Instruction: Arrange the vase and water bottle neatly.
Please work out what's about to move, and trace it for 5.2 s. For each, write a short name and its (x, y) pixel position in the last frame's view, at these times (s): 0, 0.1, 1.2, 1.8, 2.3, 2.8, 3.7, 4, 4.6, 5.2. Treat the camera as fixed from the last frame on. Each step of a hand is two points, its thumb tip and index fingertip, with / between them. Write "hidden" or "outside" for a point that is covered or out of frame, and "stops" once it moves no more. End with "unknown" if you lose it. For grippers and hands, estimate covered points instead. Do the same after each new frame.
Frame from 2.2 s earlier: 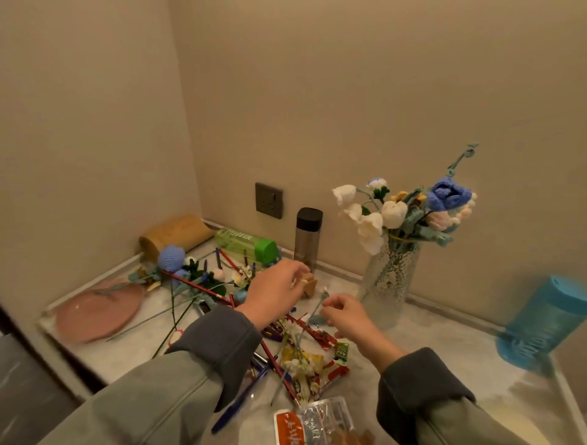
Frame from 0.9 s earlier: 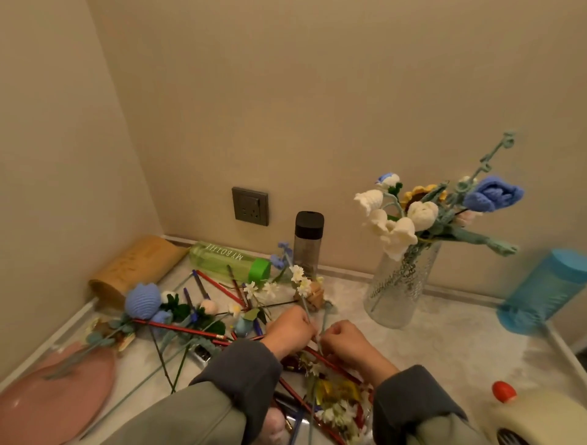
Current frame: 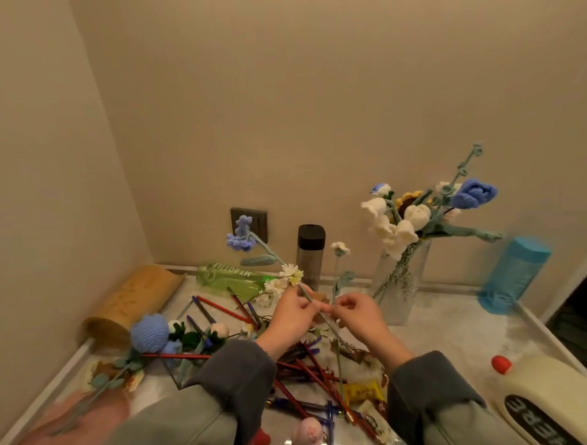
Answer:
white crochet daisy: (339, 257) (342, 235) (513, 117) (496, 118) (432, 170) (435, 195) (466, 196) stops
blue crochet blossom cluster stem: (248, 239) (244, 224) (320, 180) (318, 161) (324, 158) (329, 166) (520, 172) outside (563, 157) outside
dark blue open crochet flower: (473, 195) (473, 195) (473, 195) (473, 195) (473, 195) (473, 195) (473, 195) (473, 195) (465, 201) (428, 187)
left hand: (317, 302)/(313, 295) (317, 287)/(315, 280) (420, 238)/(379, 236) (399, 222)/(372, 219) (393, 225)/(376, 223) (384, 230)/(381, 237) (488, 261)/(498, 258) (499, 264)/(507, 262) (473, 242)/(398, 224) (424, 201)/(378, 198)
right hand: (324, 308)/(333, 315) (328, 292)/(333, 292) (467, 191)/(473, 192) (456, 174)/(462, 171) (432, 214)/(436, 215) (432, 235)/(426, 234) (483, 243)/(484, 248) (539, 227)/(540, 241) (515, 202)/(513, 209) (534, 150)/(521, 153)

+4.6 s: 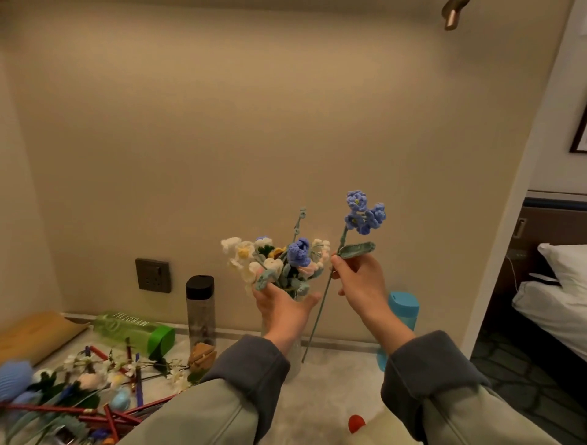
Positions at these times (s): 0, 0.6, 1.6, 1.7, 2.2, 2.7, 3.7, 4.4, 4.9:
blue crochet blossom cluster stem: (360, 217) (362, 180) (324, 225) (320, 241) (311, 265) (316, 267) stops
blue crochet tulip: (13, 380) (13, 380) (13, 380) (13, 380) (13, 380) (13, 380) (13, 380) (26, 359) (41, 311)
dark blue open crochet flower: (299, 253) (277, 241) (280, 244) (282, 245) (280, 253) (281, 260) stops
red pencil: (46, 409) (46, 409) (46, 409) (46, 409) (46, 409) (46, 409) (28, 406) (104, 351) (114, 387)
left hand: (319, 291)/(260, 274) (277, 253)/(248, 250) (281, 258)/(264, 248) (281, 261)/(272, 255) (285, 283)/(272, 265) (217, 322)/(216, 310) (16, 413)/outside (29, 384)/(37, 390) (46, 333)/(45, 345)
right hand: (333, 255)/(332, 260) (327, 211)/(325, 214) (302, 251)/(302, 257) (298, 263)/(299, 269) (295, 292)/(293, 296) (223, 342)/(221, 350) (32, 398)/(31, 402) (103, 366)/(103, 360) (86, 319)/(80, 340)

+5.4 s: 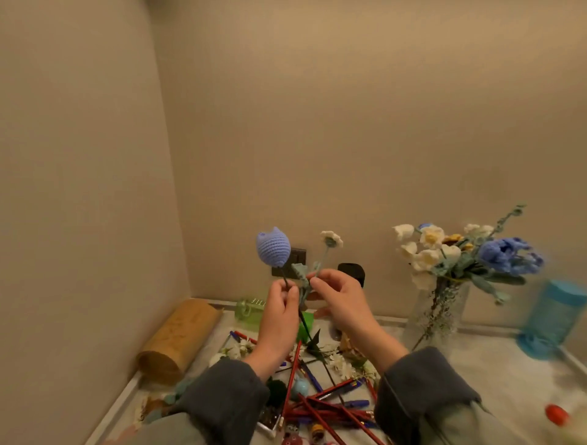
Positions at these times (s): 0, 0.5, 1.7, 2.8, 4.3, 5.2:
blue crochet tulip: (273, 249) (400, 244) (467, 297) (469, 220) (469, 220) (460, 218)
white crochet daisy: (330, 241) (484, 238) outside outside (578, 238) (538, 259)
left hand: (294, 285)/(299, 287) (431, 295)/(435, 289) (509, 318)/(505, 323) (490, 243)/(484, 249) (476, 245)/(472, 257) (469, 242)/(465, 255)
right hand: (312, 279)/(305, 277) (444, 284)/(439, 280) (585, 275)/outside (582, 224)/outside (511, 249)/(528, 248) (489, 263)/(508, 244)

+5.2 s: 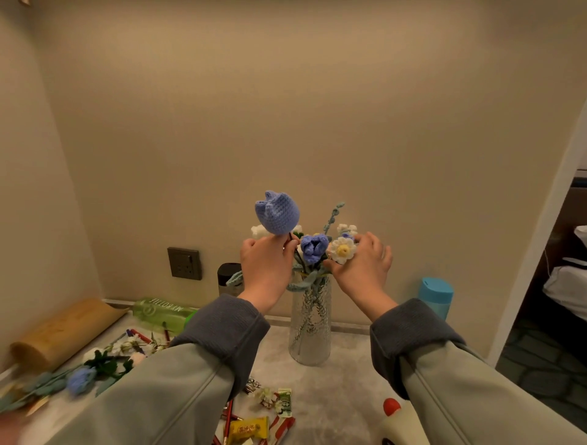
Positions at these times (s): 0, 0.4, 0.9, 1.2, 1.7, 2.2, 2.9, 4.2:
blue crochet tulip: (277, 213) (277, 217) (275, 219) (278, 206) (287, 201) (296, 227) (295, 232) (295, 232)
dark blue open crochet flower: (314, 248) (314, 248) (314, 248) (316, 215) (330, 229) stops
left hand: (290, 236)/(290, 248) (290, 237)/(292, 246) (289, 238)/(293, 245) (289, 231)/(290, 238) (301, 229)/(299, 238) (301, 250)/(298, 260) (281, 267)/(290, 265) (96, 377)/(103, 380)
right hand: (325, 257)/(349, 240) (332, 266)/(351, 241) (305, 271)/(296, 290) (312, 264)/(307, 265) (317, 264)/(317, 275) (322, 265)/(317, 278) (317, 297)/(304, 306) (108, 385)/(114, 392)

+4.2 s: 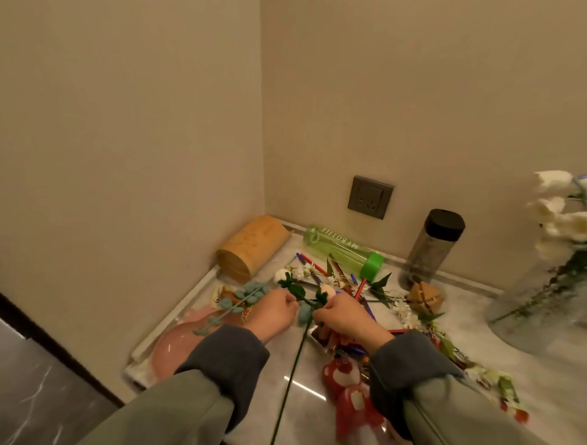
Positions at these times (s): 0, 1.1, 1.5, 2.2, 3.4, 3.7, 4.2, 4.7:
white crochet rose: (283, 277) (297, 219) (334, 152) (584, 182) outside outside outside outside
pink crochet rose: (326, 293) (335, 223) (408, 172) outside outside outside outside outside
left hand: (295, 301)/(297, 303) (323, 250)/(324, 255) (353, 203)/(358, 208) (553, 266)/(567, 261) outside outside outside/(581, 212) (567, 204)/outside
right hand: (315, 315)/(318, 322) (335, 256)/(329, 267) (383, 211)/(372, 216) (563, 250)/(555, 262) outside outside outside outside

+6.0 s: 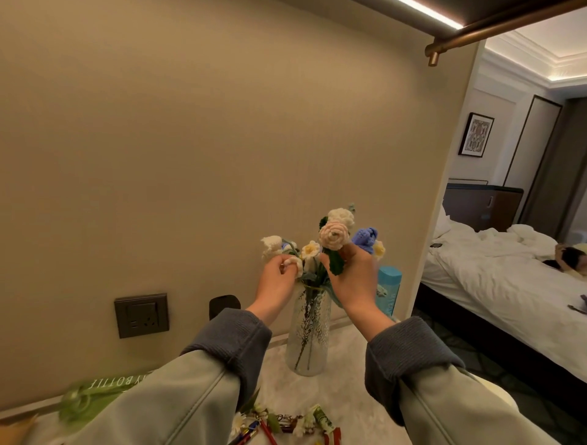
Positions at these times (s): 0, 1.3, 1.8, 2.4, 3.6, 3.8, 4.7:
white crochet rose: (340, 218) (304, 255) (305, 253) (305, 257) (315, 265) (315, 265) hidden
pink crochet rose: (334, 236) (325, 266) (324, 262) (324, 267) (340, 265) (340, 265) hidden
left hand: (293, 262)/(299, 258) (307, 269)/(301, 265) (313, 267)/(317, 260) (307, 277)/(315, 261) (208, 423)/(208, 403) outside/(126, 442) outside
right hand: (325, 258)/(328, 256) (341, 284)/(331, 264) (322, 260)/(325, 245) (320, 264)/(320, 254) (262, 410)/(254, 407) (196, 442)/(185, 442) outside

